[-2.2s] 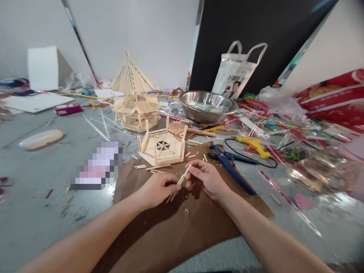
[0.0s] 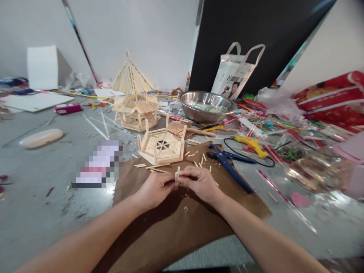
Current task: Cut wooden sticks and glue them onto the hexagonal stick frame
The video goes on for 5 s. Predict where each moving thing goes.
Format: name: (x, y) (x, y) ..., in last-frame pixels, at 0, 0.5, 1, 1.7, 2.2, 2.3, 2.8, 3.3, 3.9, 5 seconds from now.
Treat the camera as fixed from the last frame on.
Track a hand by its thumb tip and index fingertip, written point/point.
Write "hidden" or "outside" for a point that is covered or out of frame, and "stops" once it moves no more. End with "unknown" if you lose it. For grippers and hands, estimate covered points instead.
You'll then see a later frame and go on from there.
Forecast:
blue cutting pliers: (227, 163) (227, 163) (227, 163) (227, 163) (227, 163) (227, 163) (227, 163) (224, 157) (213, 147) (185, 168)
medium wooden stick: (179, 175) (180, 174) (181, 175) (179, 181) (175, 177) (174, 176) (174, 177) (174, 177) (171, 165) (174, 164)
short wooden stick: (176, 178) (177, 176) (178, 179) (176, 185) (172, 182) (172, 181) (171, 181) (172, 181) (168, 170) (167, 167)
left hand: (178, 183)/(177, 190) (179, 183)/(175, 189) (181, 182)/(182, 189) (184, 185)/(184, 193) (179, 182)/(177, 193) (178, 181)/(176, 191) (177, 181)/(175, 190) (176, 180)/(174, 190) (169, 173)/(165, 183) (164, 173)/(165, 174)
right hand: (179, 179)/(174, 180) (178, 181)/(174, 180) (179, 177)/(178, 178) (177, 177)/(178, 179) (189, 166)/(187, 162) (204, 161)/(205, 149) (232, 172)/(232, 152) (232, 165)/(233, 153) (219, 158)/(221, 138) (194, 178)/(188, 160)

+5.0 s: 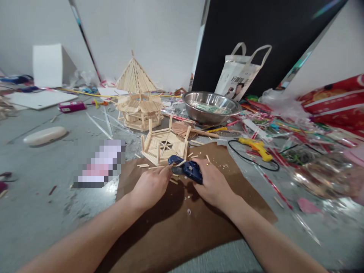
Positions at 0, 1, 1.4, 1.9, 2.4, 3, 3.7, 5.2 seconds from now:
blue cutting pliers: (192, 171) (194, 173) (196, 174) (205, 189) (202, 188) (202, 188) (202, 188) (222, 161)
medium wooden stick: (177, 165) (179, 167) (178, 171) (182, 189) (181, 189) (181, 189) (181, 189) hidden
short wooden stick: (171, 168) (173, 174) (174, 176) (177, 197) (177, 196) (176, 196) (176, 196) hidden
left hand: (168, 175)/(168, 175) (172, 177)/(171, 180) (174, 179)/(172, 186) (185, 193)/(178, 205) (185, 192)/(178, 204) (184, 193)/(177, 204) (185, 193)/(177, 205) (164, 171)/(167, 170)
right hand: (198, 181)/(192, 161) (197, 181)/(195, 169) (198, 181)/(199, 175) (206, 198)/(210, 205) (204, 198)/(210, 205) (205, 198)/(209, 204) (204, 198)/(208, 201) (215, 163)/(224, 152)

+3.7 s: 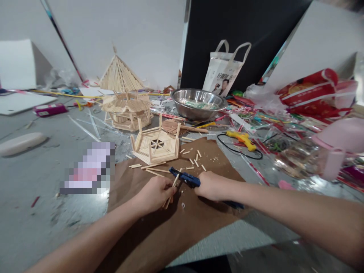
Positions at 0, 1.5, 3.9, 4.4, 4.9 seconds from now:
blue cutting pliers: (193, 180) (211, 154) (214, 157) stops
wooden stick offcut: hidden hidden (186, 127) (159, 167) (160, 168)
left hand: (178, 188)/(172, 200) (157, 169)/(160, 168) (172, 192)/(172, 194) (178, 201)/(180, 201) unknown
right hand: (197, 190)/(201, 193) (206, 156)/(213, 146) (191, 131)/(191, 131) (163, 168)/(166, 167) (195, 137)/(195, 139)

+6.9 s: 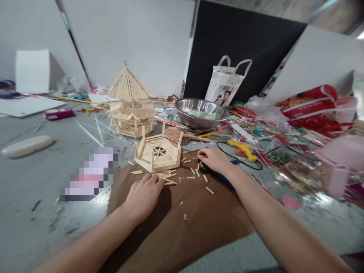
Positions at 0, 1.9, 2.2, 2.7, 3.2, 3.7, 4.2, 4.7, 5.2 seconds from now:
red and clear chopstick wrapper: (174, 124) (172, 123) (178, 124) (204, 122) (190, 178) (188, 174) (184, 179) (192, 171) (200, 192)
long wooden chopstick: hidden hidden hidden (202, 119) (191, 169) (191, 168) (197, 165) (209, 153) (268, 123)
long wooden chopstick: hidden hidden hidden (205, 123) (194, 176) (193, 172) (199, 169) (216, 163) (274, 123)
left hand: (159, 186)/(161, 187) (169, 194)/(169, 196) (169, 195)/(169, 196) (173, 198)/(178, 187) (178, 178)/(178, 185) (175, 183)/(173, 194) (177, 181)/(175, 190) (181, 183)/(181, 191) (183, 199)/(182, 205)
right hand: (200, 156)/(199, 158) (186, 133)/(187, 130) (195, 127)/(192, 126) (236, 129)/(241, 123) (209, 155)/(209, 151) (197, 162)/(193, 163) (195, 162)/(185, 166) (230, 129)/(212, 138) (313, 119)/(287, 119)

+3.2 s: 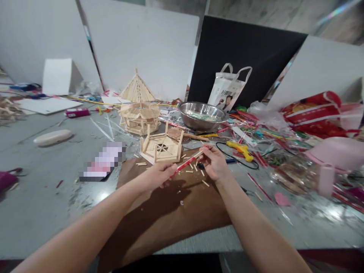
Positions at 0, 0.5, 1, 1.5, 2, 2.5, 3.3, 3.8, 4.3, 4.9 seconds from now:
red and clear chopstick wrapper: (185, 164) (185, 163) (181, 167) (189, 160) (195, 180) hidden hidden hidden hidden hidden
long wooden chopstick: (188, 161) (189, 160) (194, 158) (204, 146) (258, 123) (196, 101) (202, 145) (188, 164) (183, 154) (188, 155)
long wooden chopstick: (189, 162) (189, 160) (193, 157) (202, 145) (256, 121) (194, 100) (199, 145) (188, 161) (211, 142) (186, 154)
left hand: (177, 167)/(176, 174) (174, 172)/(172, 182) (176, 171)/(174, 179) (179, 171)/(179, 179) (180, 185)/(179, 191) (224, 160)/(223, 152) (190, 175)/(184, 184) (181, 173)/(177, 182) (177, 167)/(175, 173) (175, 166)/(173, 173)
right hand: (204, 149)/(205, 146) (194, 155)/(191, 157) (192, 154)/(184, 158) (221, 125)/(207, 133) (296, 120)/(273, 119) (235, 98)/(212, 98) (220, 125)/(210, 136) (200, 146)/(193, 153) (217, 146)/(211, 145) (198, 157)/(192, 152)

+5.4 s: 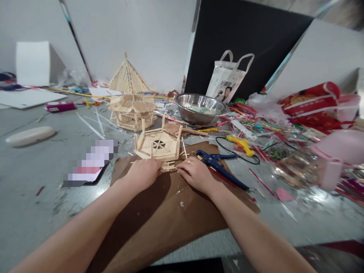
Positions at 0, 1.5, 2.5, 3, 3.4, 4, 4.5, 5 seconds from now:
long wooden chopstick: (171, 168) (183, 154) stops
short wooden stick: (171, 170) (177, 175) (178, 175) (178, 174) (179, 174) (178, 178) (176, 175) (176, 173)
left hand: (159, 170)/(157, 173) (180, 175)/(177, 182) (181, 178)/(176, 186) (179, 177)/(173, 186) (180, 178)/(178, 185) (183, 175)/(185, 179) (182, 173)/(179, 181) (181, 173)/(179, 181)
right hand: (180, 170)/(177, 169) (179, 170)/(178, 169) (179, 175)/(180, 176) (179, 176)/(180, 177) (179, 173)/(181, 175) (180, 167)/(184, 169) (187, 161)/(186, 162) (213, 168)/(219, 166)

